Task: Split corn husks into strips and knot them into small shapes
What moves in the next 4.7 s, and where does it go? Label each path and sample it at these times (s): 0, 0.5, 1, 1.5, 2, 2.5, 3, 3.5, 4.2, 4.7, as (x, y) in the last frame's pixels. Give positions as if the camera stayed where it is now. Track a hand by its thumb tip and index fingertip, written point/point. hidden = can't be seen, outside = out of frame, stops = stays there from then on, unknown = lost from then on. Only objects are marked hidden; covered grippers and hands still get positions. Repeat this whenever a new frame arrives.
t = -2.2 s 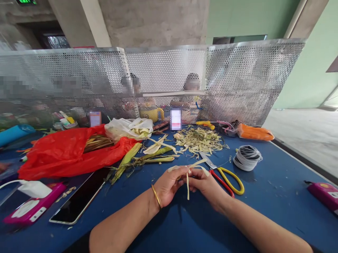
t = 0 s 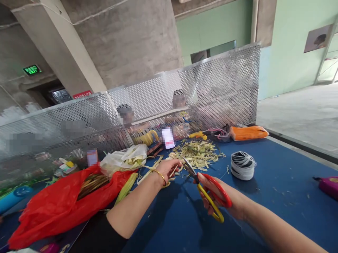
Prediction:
small knotted corn husk strip: (176, 167) (181, 171) (183, 170) (179, 181) (173, 185) (173, 184) (174, 184) (174, 183) (171, 181) (170, 184)
scissors with red and yellow handles: (202, 183) (203, 182) (204, 180) (204, 174) (202, 181) (201, 188) (200, 189) (200, 184) (197, 185) (198, 189)
left hand: (183, 161)/(181, 164) (188, 166)/(186, 167) (189, 164)/(187, 166) (184, 173)/(185, 173) (177, 174)/(180, 178) (177, 176)/(177, 180) (177, 176)/(178, 181) (177, 172)/(178, 177) (175, 175)/(177, 176) (175, 176)/(175, 181)
right hand: (198, 173)/(195, 184) (195, 175)/(198, 184) (194, 177)/(202, 184) (197, 174)/(195, 169) (198, 190)/(197, 172) (202, 199)/(196, 180) (202, 199)/(196, 180) (198, 192)/(196, 177) (196, 194)/(195, 182) (197, 199)/(194, 185)

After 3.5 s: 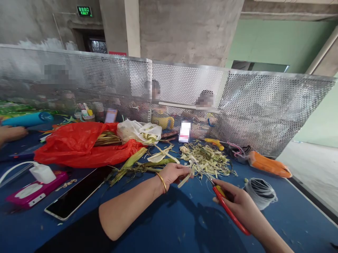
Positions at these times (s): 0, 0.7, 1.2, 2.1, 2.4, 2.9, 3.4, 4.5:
small knotted corn husk strip: (187, 177) (185, 174) (184, 177) (189, 172) (183, 163) (187, 168) (186, 167) hidden
scissors with red and yellow handles: (219, 193) (217, 192) (216, 196) (219, 192) (216, 199) (212, 195) (212, 193) (197, 210)
left hand: (195, 169)/(192, 173) (193, 171)/(191, 172) (191, 171)/(189, 176) (190, 163)/(186, 166) (185, 156)/(182, 158) (187, 161)/(186, 161) (185, 161)/(186, 160) (211, 147)/(211, 153)
right hand: (212, 198)/(209, 182) (211, 199)/(207, 186) (210, 204)/(206, 188) (216, 201)/(208, 185) (212, 209)/(205, 188) (207, 201)/(205, 182) (205, 197)/(205, 183) (202, 222)/(200, 213)

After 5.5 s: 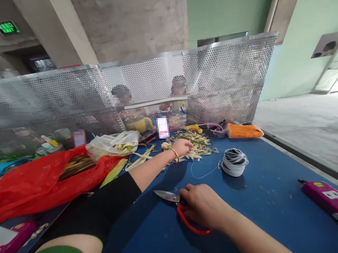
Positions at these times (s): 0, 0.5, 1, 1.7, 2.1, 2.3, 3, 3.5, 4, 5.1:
long pale corn husk: hidden hidden hidden hidden hidden hidden (153, 161) (151, 161) (160, 187) (158, 192)
left hand: (190, 151)/(195, 150) (213, 160)/(212, 159) (213, 157)/(214, 161) (182, 159)/(182, 157) (169, 155)/(176, 156) (170, 144)/(176, 143) (149, 162)/(153, 162) (156, 158)/(159, 162) (169, 171)/(172, 177) (170, 173)/(170, 176)
right hand: (188, 209)/(186, 201) (186, 210)/(186, 201) (185, 209)/(186, 201) (186, 210)/(185, 200) (187, 208)/(186, 200) (188, 209)/(186, 201) (195, 185)/(196, 186) (173, 164)/(175, 164) (167, 162)/(173, 170) (167, 161)/(174, 163)

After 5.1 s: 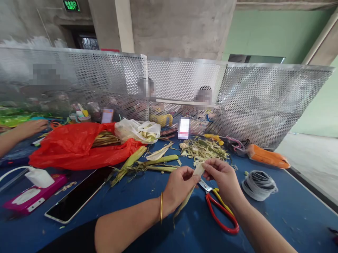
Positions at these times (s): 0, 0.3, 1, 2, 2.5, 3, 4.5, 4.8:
scissors with red and yellow handles: (212, 195) (212, 195) (212, 195) (212, 195) (212, 195) (212, 195) (206, 185) (207, 187)
long pale corn husk: (190, 190) (186, 199) (182, 203) (165, 178) (171, 189) (191, 177) (179, 166) (180, 166)
left hand: (201, 176)/(198, 178) (197, 168)/(196, 174) (196, 168)/(194, 177) (173, 148)/(170, 158) (190, 159)/(184, 167) (198, 173)/(194, 179) (188, 159)/(186, 165) (190, 161)/(187, 167)
right hand: (202, 163)/(204, 167) (194, 170)/(198, 172) (194, 172)/(198, 177) outside (205, 163)/(206, 159) (202, 167)/(199, 173) (200, 195)/(200, 180) (200, 192)/(198, 185)

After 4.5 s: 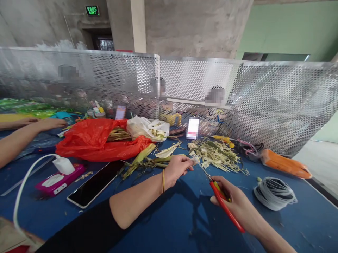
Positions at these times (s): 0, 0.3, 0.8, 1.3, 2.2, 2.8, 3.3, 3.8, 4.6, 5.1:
scissors with red and yellow handles: (215, 187) (216, 189) (213, 192) (211, 198) stops
long pale corn husk: (187, 165) (189, 166) (181, 177) (190, 190) (193, 174) (189, 185) (187, 189) (198, 215) (194, 217) (191, 210)
left hand: (197, 159)/(194, 165) (200, 162)/(195, 167) (197, 158)/(196, 160) (204, 162)/(200, 166) (188, 162)/(186, 169) (181, 157)/(184, 159) (184, 156)/(184, 160) (204, 177)/(206, 182) (201, 176)/(202, 184) (202, 176)/(204, 179)
right hand: (209, 197)/(209, 182) (209, 194)/(207, 186) (217, 197)/(213, 187) (199, 183)/(201, 183) (198, 188)/(196, 190) (189, 200)/(184, 201) (191, 220)/(185, 224) (201, 175)/(203, 179) (201, 178)/(203, 182) (202, 175)/(205, 179)

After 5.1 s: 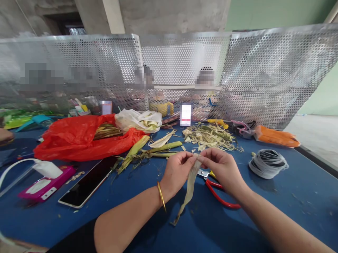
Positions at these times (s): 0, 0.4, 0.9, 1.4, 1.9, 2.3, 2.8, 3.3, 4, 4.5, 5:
long pale corn husk: (190, 191) (189, 191) (196, 191) (195, 185) (191, 184) (196, 181) (179, 159) (169, 149) (191, 180) (198, 182) (199, 179)
narrow pale corn husk strip: hidden hidden hidden hidden hidden hidden (206, 182) (221, 201) (203, 181) (203, 182) (208, 179)
left hand: (198, 158)/(200, 160) (197, 156)/(197, 161) (197, 158)/(198, 163) (196, 156)/(197, 161) (192, 155)/(192, 162) (192, 155)/(192, 162) (176, 142)/(175, 149) (169, 137)/(167, 145) (197, 157)/(200, 163) (200, 160)/(206, 161) (201, 160)/(202, 155)
right hand: (197, 157)/(201, 160) (196, 159)/(200, 161) (199, 158)/(202, 162) (195, 159)/(202, 166) (191, 164)/(196, 167) (194, 164)/(196, 167) (203, 183)/(200, 185) (215, 199)/(217, 200) (195, 159)/(196, 159) (196, 160)/(197, 157) (200, 158)/(201, 159)

